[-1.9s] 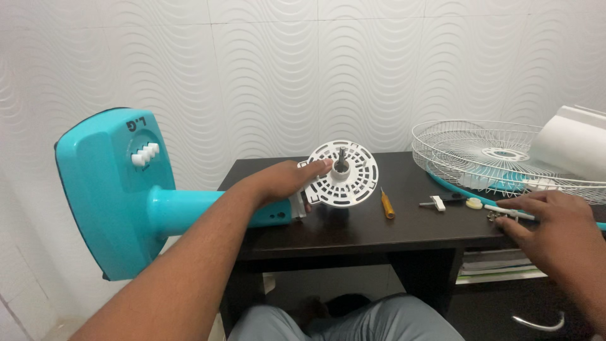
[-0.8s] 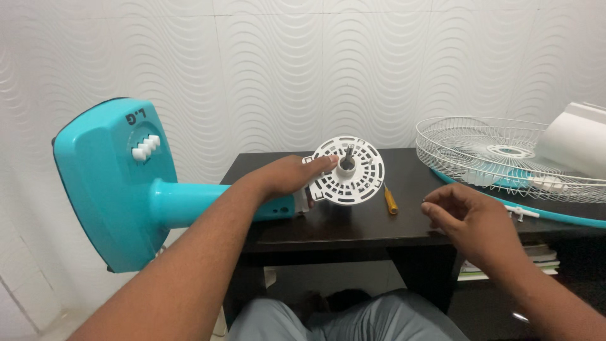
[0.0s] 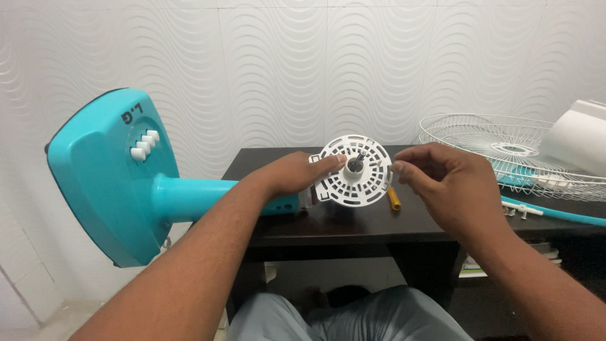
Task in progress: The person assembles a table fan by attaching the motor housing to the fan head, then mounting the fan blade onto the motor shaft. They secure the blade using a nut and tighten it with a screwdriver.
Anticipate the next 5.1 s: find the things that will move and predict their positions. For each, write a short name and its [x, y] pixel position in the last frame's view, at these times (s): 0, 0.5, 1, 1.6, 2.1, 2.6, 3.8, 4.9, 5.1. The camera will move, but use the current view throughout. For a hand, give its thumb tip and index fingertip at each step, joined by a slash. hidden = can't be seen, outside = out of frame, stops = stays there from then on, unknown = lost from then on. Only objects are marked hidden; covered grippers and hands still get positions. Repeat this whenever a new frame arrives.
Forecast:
small metal screw: [390, 168] [373, 172] [374, 173] [376, 170] stops
right hand: [401, 171]/[401, 167] [377, 181]/[377, 173] [377, 180]/[380, 173] [380, 177]/[380, 169] [379, 176]/[378, 171] [378, 174]/[377, 169] [376, 177]/[382, 170] [376, 179]/[384, 167] [375, 176]/[386, 167]

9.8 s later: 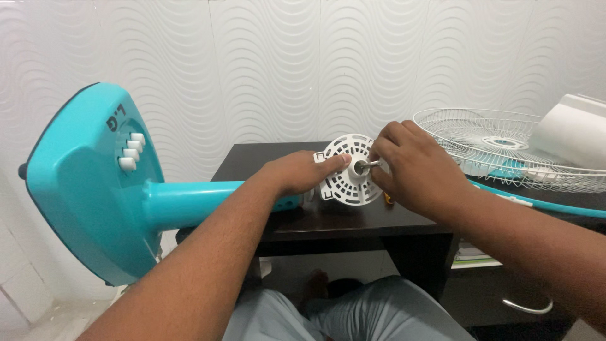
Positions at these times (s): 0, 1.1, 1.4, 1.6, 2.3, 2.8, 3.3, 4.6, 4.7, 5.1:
right hand: [374, 173]/[380, 158] [374, 177]/[379, 162] [373, 174]/[380, 159] [373, 176]/[378, 162] [373, 175]/[382, 161] [373, 178]/[384, 161] [374, 177]/[382, 163] [377, 178]/[377, 143] [378, 177]/[373, 140] [374, 178]/[363, 142]

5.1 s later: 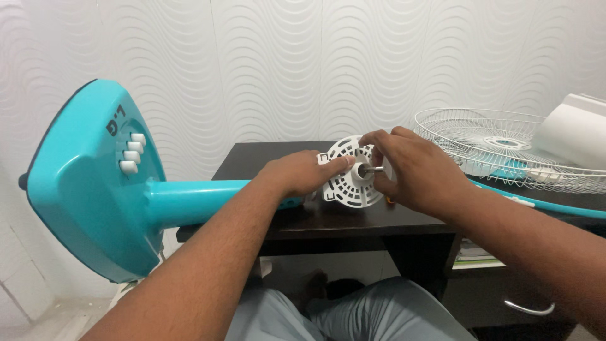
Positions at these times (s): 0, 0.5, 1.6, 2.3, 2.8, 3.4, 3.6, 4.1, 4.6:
teal table fan body: [158, 201] [157, 202] [159, 200] [168, 191] [171, 192] [176, 187] [172, 186] stops
left hand: [353, 159]/[324, 182] [352, 160]/[325, 183] [354, 167]/[320, 175] [352, 154]/[322, 170] [325, 205]/[323, 144] [309, 197]/[304, 158] [315, 200]/[299, 170] [316, 192]/[299, 171] [320, 194]/[304, 180]
right hand: [374, 178]/[363, 141] [377, 179]/[371, 144] [475, 209]/[484, 206] [343, 204]/[364, 130] [339, 203]/[358, 133] [337, 208]/[362, 130] [336, 204]/[375, 129] [342, 198]/[389, 130] [344, 199]/[388, 132]

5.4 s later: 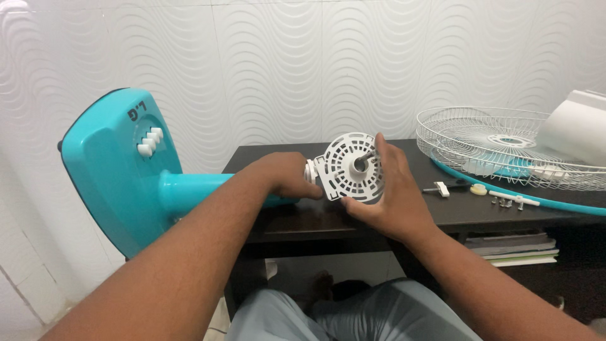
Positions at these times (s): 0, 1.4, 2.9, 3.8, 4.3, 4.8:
small metal screw: [494, 202] [494, 202] [494, 202] [494, 202] [491, 197] [466, 169]
left hand: [318, 198]/[303, 188] [335, 207]/[307, 191] [335, 159]/[307, 185] stops
right hand: [348, 203]/[384, 133] [339, 201]/[386, 139] [335, 204]/[386, 142] [511, 202]/[526, 192] [491, 204]/[502, 199] [466, 171]/[476, 172]

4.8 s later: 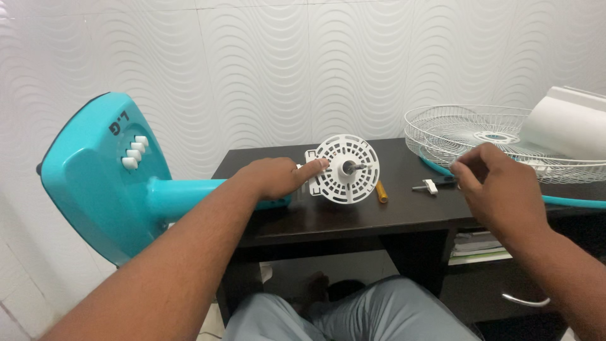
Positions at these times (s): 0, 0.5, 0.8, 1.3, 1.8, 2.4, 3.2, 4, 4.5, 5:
small metal screw: [453, 167] [336, 144] [333, 162] [324, 168] [321, 171] [320, 170] [318, 173] [322, 171] stops
right hand: [454, 169]/[464, 170] [345, 148]/[347, 138] [343, 166]/[347, 156] [335, 173]/[337, 167] [330, 178]/[337, 171] [330, 177]/[340, 170] [328, 181]/[336, 169] [334, 179]/[335, 168] [330, 178]/[335, 167] [334, 176]/[341, 171]

